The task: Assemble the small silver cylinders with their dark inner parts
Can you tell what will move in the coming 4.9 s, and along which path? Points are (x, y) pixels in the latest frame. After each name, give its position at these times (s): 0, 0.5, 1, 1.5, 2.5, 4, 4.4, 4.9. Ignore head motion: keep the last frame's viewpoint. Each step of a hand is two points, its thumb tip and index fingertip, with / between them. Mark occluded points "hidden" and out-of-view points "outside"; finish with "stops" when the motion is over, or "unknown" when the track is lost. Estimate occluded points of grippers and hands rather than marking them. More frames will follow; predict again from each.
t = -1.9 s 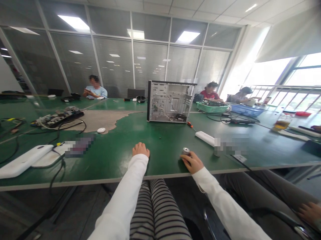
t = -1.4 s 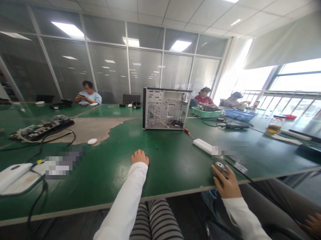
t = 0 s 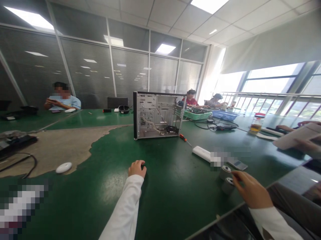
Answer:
small silver cylinder: (225, 173) (225, 173) (225, 173) (218, 169) (143, 164) (148, 168) stops
left hand: (144, 167)/(145, 164) (143, 167)/(145, 164) (144, 168)/(145, 164) (143, 168)/(145, 164) (143, 170)/(140, 160) (150, 175)/(148, 167) (150, 170)/(148, 165) (145, 163)/(146, 163)
right hand: (234, 178)/(232, 173) (231, 181)/(231, 178) (230, 177)/(232, 169) (218, 167)/(214, 165) (146, 167)/(145, 153) (153, 171)/(148, 164) (153, 167)/(151, 160) (153, 167)/(152, 162)

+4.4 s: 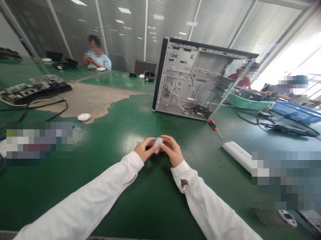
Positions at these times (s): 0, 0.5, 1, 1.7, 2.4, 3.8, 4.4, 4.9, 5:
left hand: (157, 147)/(157, 140) (153, 138)/(155, 138) (154, 139)/(158, 139) (157, 147)/(155, 137) (158, 150)/(157, 140) (154, 143)/(154, 138) (155, 149)/(155, 140) stops
right hand: (161, 145)/(162, 137) (162, 145)/(162, 139) (164, 142)/(164, 141) (167, 140)/(166, 139) (162, 144)/(157, 144) (156, 156)/(161, 136) (157, 156)/(159, 136) (161, 150)/(161, 140) (161, 150)/(161, 140)

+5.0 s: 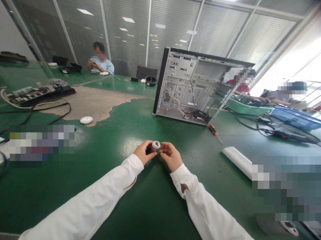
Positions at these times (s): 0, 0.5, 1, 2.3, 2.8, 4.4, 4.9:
small silver cylinder: (156, 147) (157, 150) (156, 150) (153, 146) (153, 147) (215, 194) (310, 230)
right hand: (161, 154)/(161, 144) (162, 152)/(159, 146) (163, 152)/(162, 149) (176, 149)/(173, 144) (174, 149)/(172, 144) (214, 204)/(222, 187) (294, 226)/(316, 224)

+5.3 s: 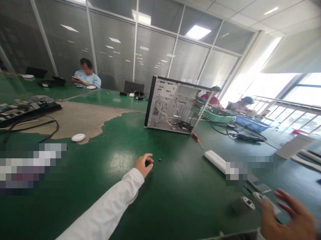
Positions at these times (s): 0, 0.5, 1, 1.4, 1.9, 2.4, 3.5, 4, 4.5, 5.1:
small silver cylinder: (243, 205) (243, 205) (243, 205) (243, 205) (243, 205) (243, 205) (243, 205) (243, 205) (242, 205) (193, 173)

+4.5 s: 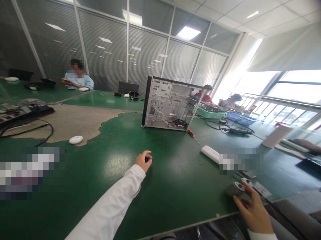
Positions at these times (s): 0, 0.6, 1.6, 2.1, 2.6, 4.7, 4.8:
small silver cylinder: (235, 189) (191, 165) (152, 151) (151, 150) (154, 152) stops
left hand: (150, 160)/(151, 153) (150, 161)/(151, 153) (151, 154)/(154, 145) (149, 146)/(146, 144) (151, 147)/(152, 148) (147, 147)/(145, 149) (148, 147)/(146, 149)
right hand: (234, 194)/(241, 182) (189, 169)/(191, 155) (152, 156)/(154, 141) (153, 159)/(155, 145) (156, 155)/(155, 146) (157, 151)/(159, 155) (157, 151)/(158, 154)

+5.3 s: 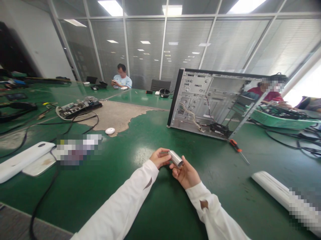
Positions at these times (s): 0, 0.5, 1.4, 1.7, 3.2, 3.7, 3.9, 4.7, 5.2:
small silver cylinder: (176, 159) (172, 160) (172, 159) (174, 160) (173, 163) (173, 161) (167, 156) (164, 152) (164, 152)
small dark inner part: hidden hidden hidden hidden hidden (182, 156) (184, 156) (179, 162) (179, 162)
left hand: (171, 156)/(170, 152) (170, 152)/(169, 152) (176, 164)/(176, 152) (177, 165)/(174, 150) (177, 171)/(178, 159) (175, 170)/(176, 159) (170, 162)/(171, 153) (161, 159)/(165, 149) (162, 159)/(165, 150)
right hand: (182, 156)/(171, 159) (177, 159)/(169, 165) (174, 167)/(176, 156) (176, 167)/(176, 157) (178, 163)/(176, 159) (184, 159)/(183, 156) (185, 158)/(184, 156) (189, 164)/(183, 156) (188, 165)/(183, 156)

